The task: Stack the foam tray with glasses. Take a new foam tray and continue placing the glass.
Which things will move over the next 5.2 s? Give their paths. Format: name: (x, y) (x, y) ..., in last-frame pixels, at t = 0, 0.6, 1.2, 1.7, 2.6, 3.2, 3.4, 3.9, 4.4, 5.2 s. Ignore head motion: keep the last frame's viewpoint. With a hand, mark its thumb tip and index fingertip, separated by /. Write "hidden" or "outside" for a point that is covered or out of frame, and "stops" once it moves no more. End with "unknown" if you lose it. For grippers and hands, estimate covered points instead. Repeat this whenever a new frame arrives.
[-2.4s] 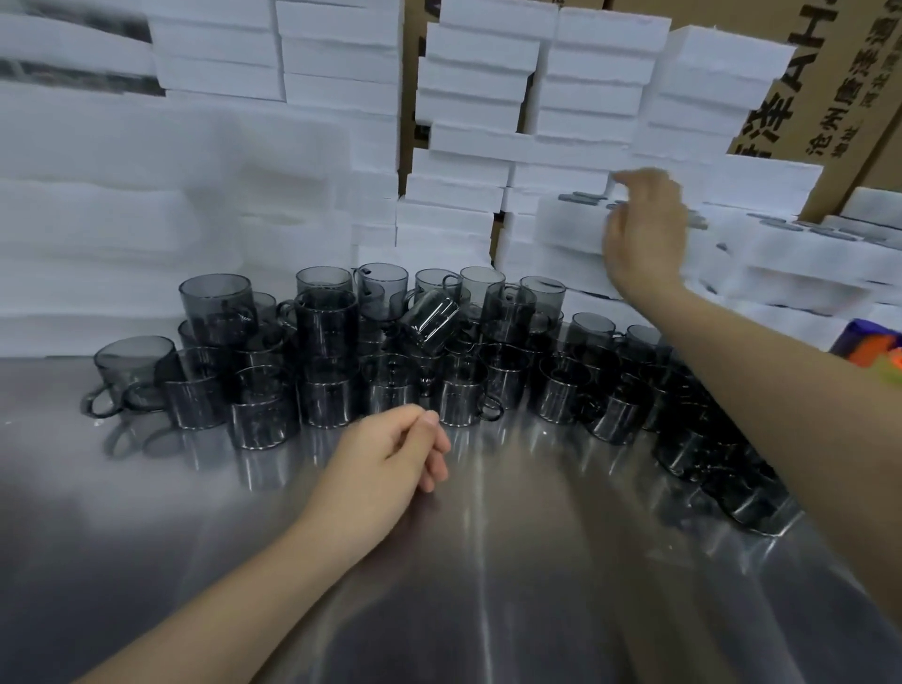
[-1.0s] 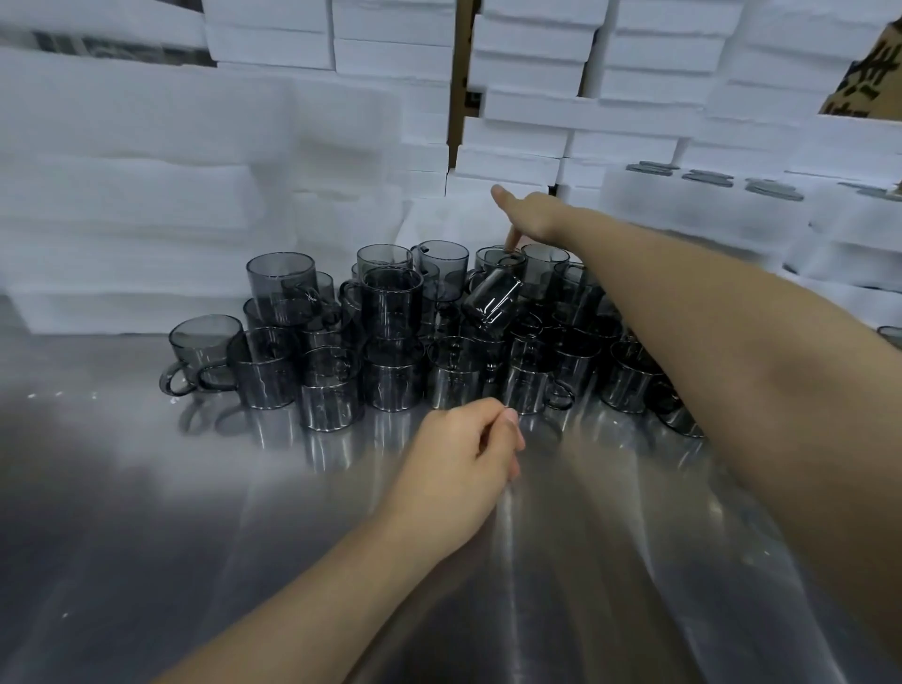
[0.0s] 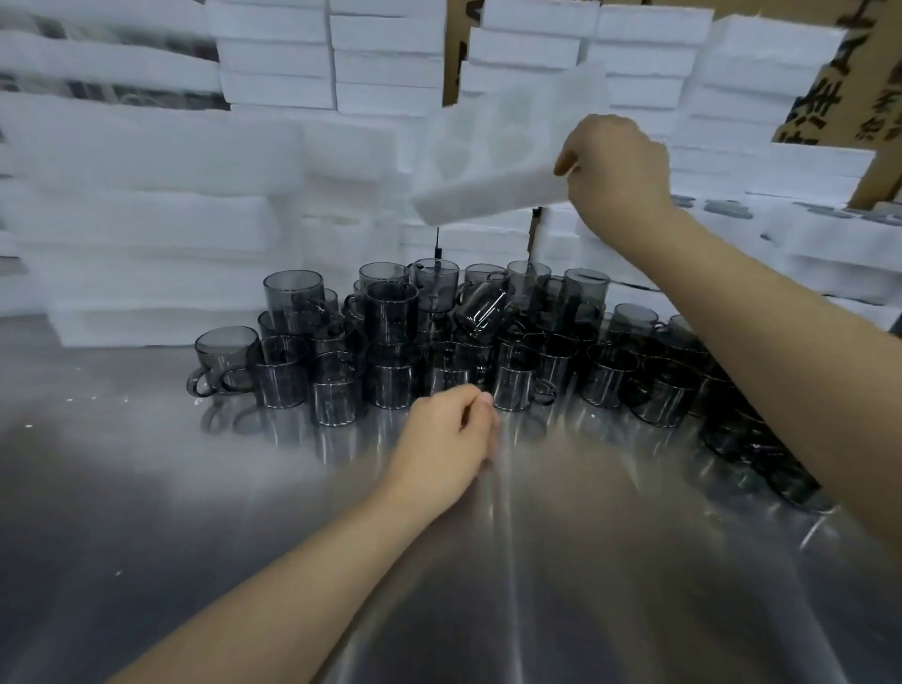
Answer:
white six-hole foam tray: (507, 147) (541, 509) (533, 492) (537, 490) stops
smoky glass mug: (631, 329) (631, 329) (638, 333) (638, 345) (439, 364) (440, 387) (441, 389) (444, 394) (446, 411) (446, 415)
left hand: (483, 392)/(493, 430) (327, 316)/(365, 308) (408, 402)/(447, 370) (387, 405)/(444, 373) (390, 333)/(414, 320) (403, 338)/(430, 341) (400, 336)/(431, 331) (408, 352)/(432, 344) (429, 382)/(435, 406) (408, 382)/(396, 412)
right hand: (601, 162)/(562, 164) (699, 608)/(660, 521) (650, 335)/(633, 322) (637, 347)/(634, 323) (460, 380)/(450, 374) (457, 387)/(440, 370) (455, 387)/(436, 365) (444, 397)/(438, 395) (450, 405)/(443, 431) (691, 392)/(670, 391)

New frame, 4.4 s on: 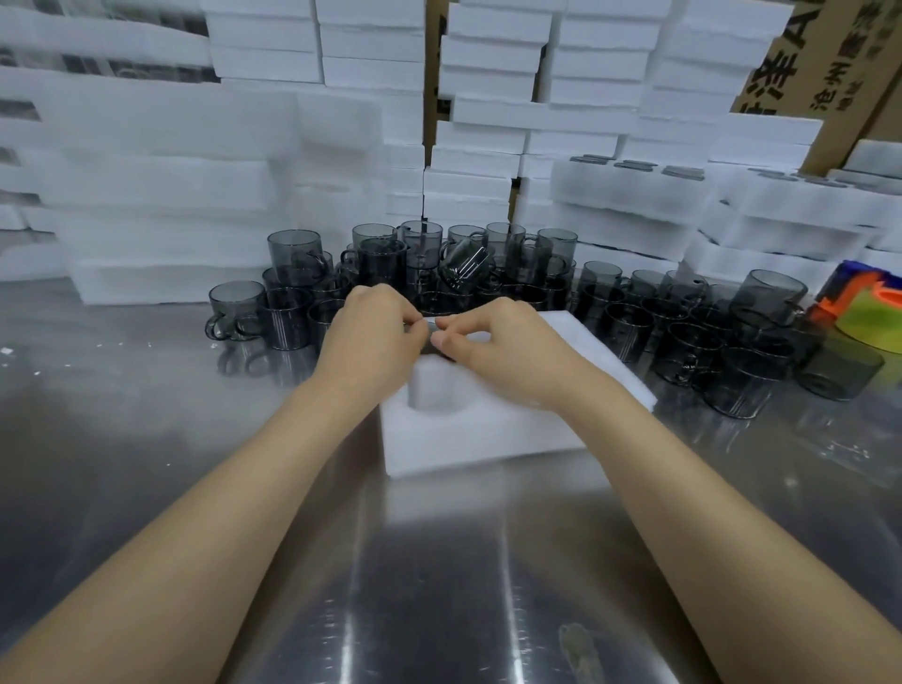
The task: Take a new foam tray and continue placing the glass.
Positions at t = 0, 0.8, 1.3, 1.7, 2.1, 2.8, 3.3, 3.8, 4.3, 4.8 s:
smoky glass mug: (629, 334) (629, 336) (454, 286) (461, 285) (484, 296) (485, 313) (486, 319) (488, 328) (489, 337) (493, 333)
left hand: (417, 318)/(422, 340) (398, 319)/(389, 341) (423, 315)/(427, 272) (466, 321)/(443, 277) (451, 328)/(457, 323) (430, 325)/(473, 268) (435, 326)/(466, 294) (438, 320)/(469, 302) (420, 330)/(457, 341) (425, 326)/(471, 314)
right hand: (434, 332)/(429, 355) (638, 324)/(623, 327) (487, 313)/(488, 308) (518, 300)/(501, 297) (499, 287)/(491, 274) (503, 301)/(484, 305) (498, 308)/(483, 312) (506, 320)/(474, 313) (523, 341)/(462, 332) (598, 298)/(563, 279)

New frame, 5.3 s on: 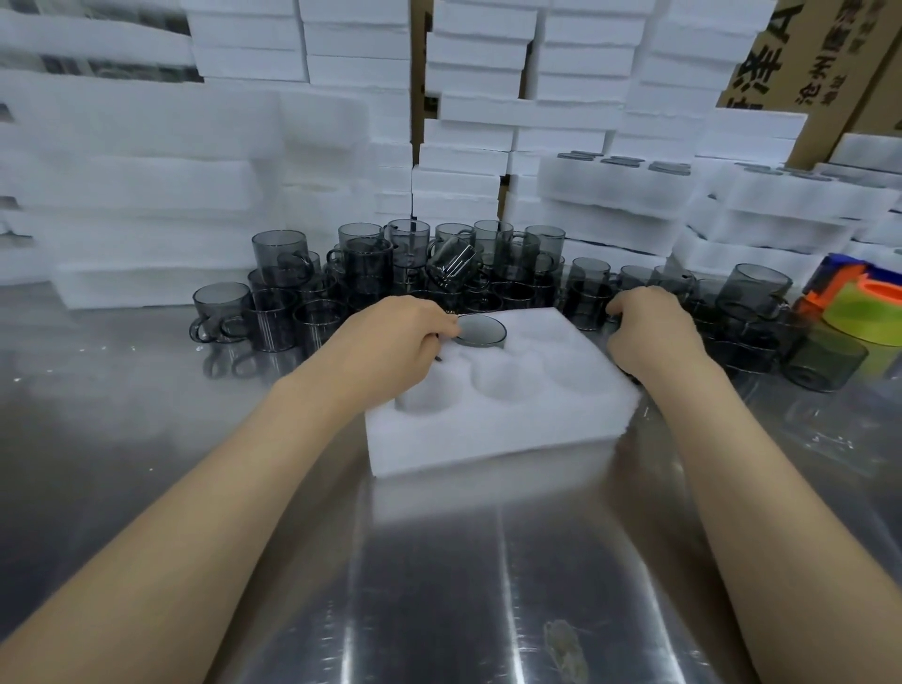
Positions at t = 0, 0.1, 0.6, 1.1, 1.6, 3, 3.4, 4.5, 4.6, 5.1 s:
smoky glass mug: (632, 304) (623, 296) (583, 257) (515, 263) (473, 270) (542, 318) (539, 325) (536, 322) stops
smoky glass mug: (320, 327) (320, 327) (320, 327) (320, 327) (320, 327) (320, 327) (320, 327) (325, 291) (333, 276) (446, 251)
left hand: (426, 327)/(460, 327) (426, 326)/(458, 330) (440, 333)/(459, 333) (474, 337)/(458, 347) (473, 322)/(448, 255) (453, 332)/(468, 338) (451, 331)/(466, 337) (340, 280)/(333, 281) (351, 274)/(350, 270) (414, 277)/(443, 276)
right hand: (633, 335)/(616, 318) (633, 334)/(617, 318) (586, 270)/(583, 208) (521, 292)/(510, 272) (493, 298)/(488, 294) (538, 299)/(532, 313) (533, 330)/(521, 303) (518, 332)/(530, 304) (516, 328)/(530, 303) (491, 296)/(484, 243)

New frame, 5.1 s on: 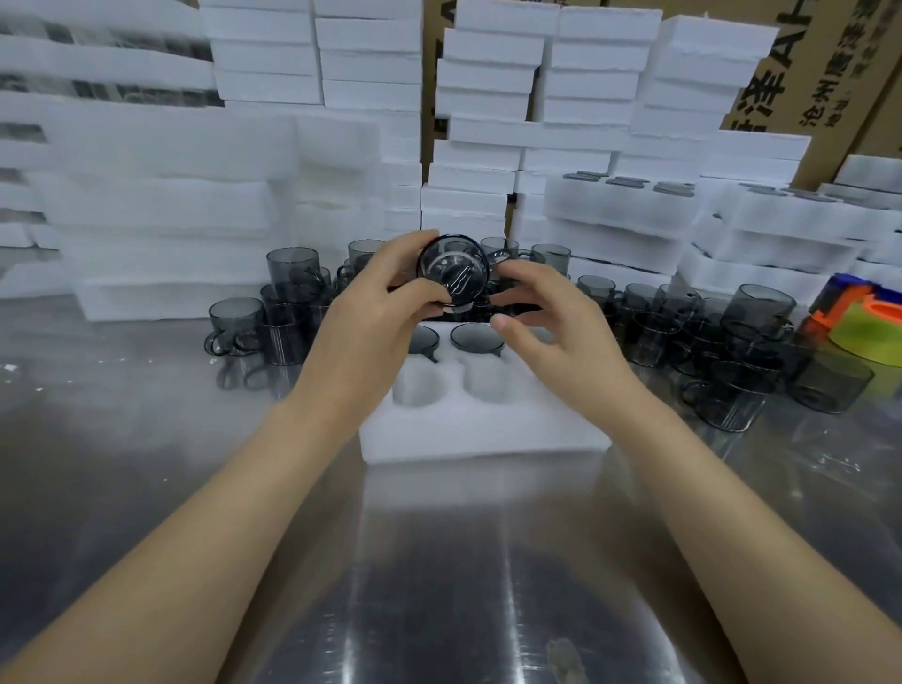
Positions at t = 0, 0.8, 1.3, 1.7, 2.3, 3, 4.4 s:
smoky glass mug: (454, 272) (442, 305) (412, 368) (410, 373) (413, 384) stops
smoky glass mug: (648, 340) (648, 340) (648, 340) (648, 340) (648, 340) (643, 329) (468, 306)
left hand: (423, 297)/(451, 295) (421, 255)/(435, 256) (417, 302)/(397, 343) (419, 316)/(401, 349) (403, 345)/(394, 352) (391, 320)/(378, 347) (473, 349)/(456, 263)
right hand: (497, 315)/(491, 265) (444, 342)/(460, 276) (409, 381)/(433, 382) (402, 382)/(432, 388) (409, 391)/(395, 337) (638, 329)/(625, 318) (509, 320)/(493, 321)

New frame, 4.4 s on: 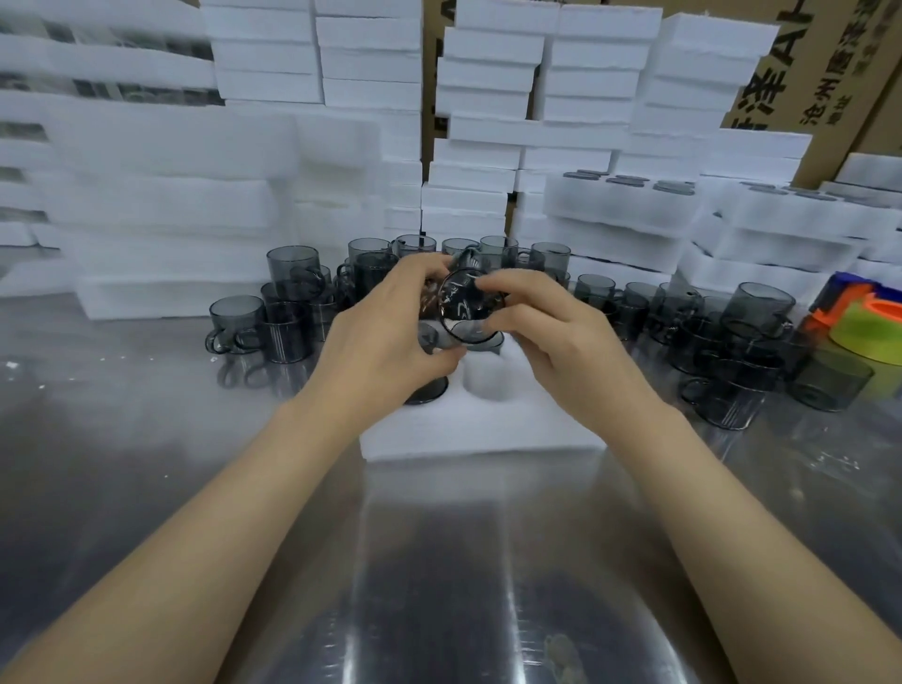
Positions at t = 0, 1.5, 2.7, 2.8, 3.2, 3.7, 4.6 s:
smoky glass mug: (467, 303) (491, 358) (488, 379) stops
smoky glass mug: (295, 272) (295, 272) (295, 272) (295, 272) (292, 269) (296, 271) (410, 203)
left hand: (471, 346)/(455, 261) (487, 389)/(485, 342) (321, 314)/(311, 297) (328, 315)/(321, 300) (339, 305)/(333, 282) (354, 308)/(339, 264) (419, 261)/(415, 253)
right hand: (508, 318)/(492, 319) (477, 381)/(467, 329) (476, 399)/(461, 364) (479, 400)/(462, 367) (478, 397)/(459, 364) (481, 395)/(460, 365) (495, 330)/(497, 267)

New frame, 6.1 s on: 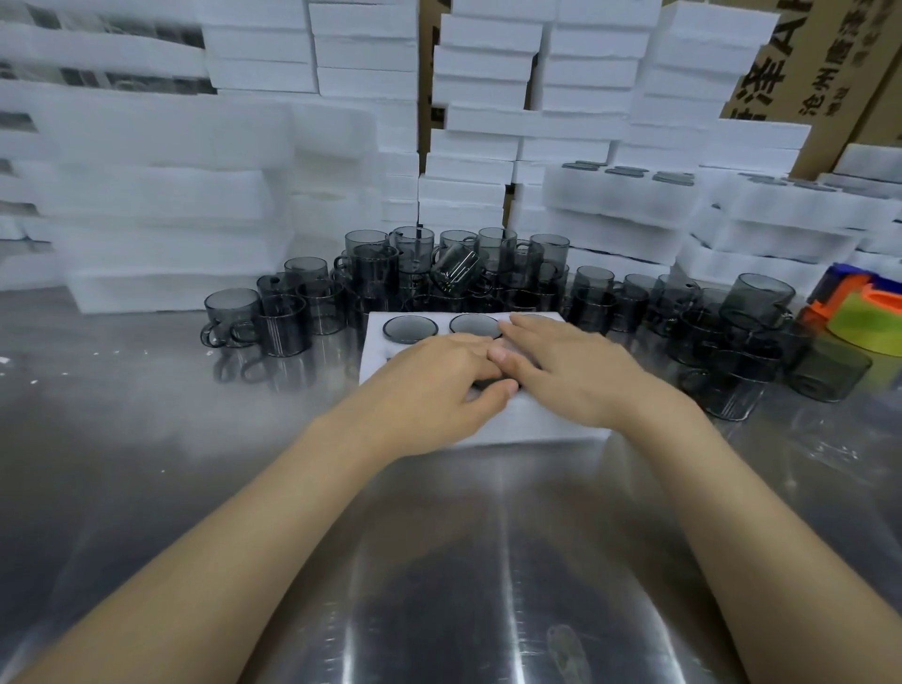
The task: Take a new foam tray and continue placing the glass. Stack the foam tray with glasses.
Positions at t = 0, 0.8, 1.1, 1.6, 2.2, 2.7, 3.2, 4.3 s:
white six-hole foam tray: (486, 379) (482, 379) (498, 374) (618, 110) (623, 145) stops
white six-hole foam tray: (162, 130) (162, 130) (162, 130) (162, 130) (162, 130) (162, 130) (157, 125) (454, 410)
left hand: (509, 379)/(498, 396) (348, 263)/(382, 292) (344, 272)/(380, 283) (404, 299)/(419, 304) (421, 312)/(436, 326) (422, 317)/(431, 337) (413, 331)/(403, 336) (345, 291)/(353, 279)
right hand: (494, 351)/(495, 320) (469, 449)/(492, 397) (507, 419)/(489, 364) (621, 162)/(639, 125) (640, 157)/(627, 123) (392, 127)/(374, 70) (237, 137)/(185, 97) (634, 265)/(594, 259)

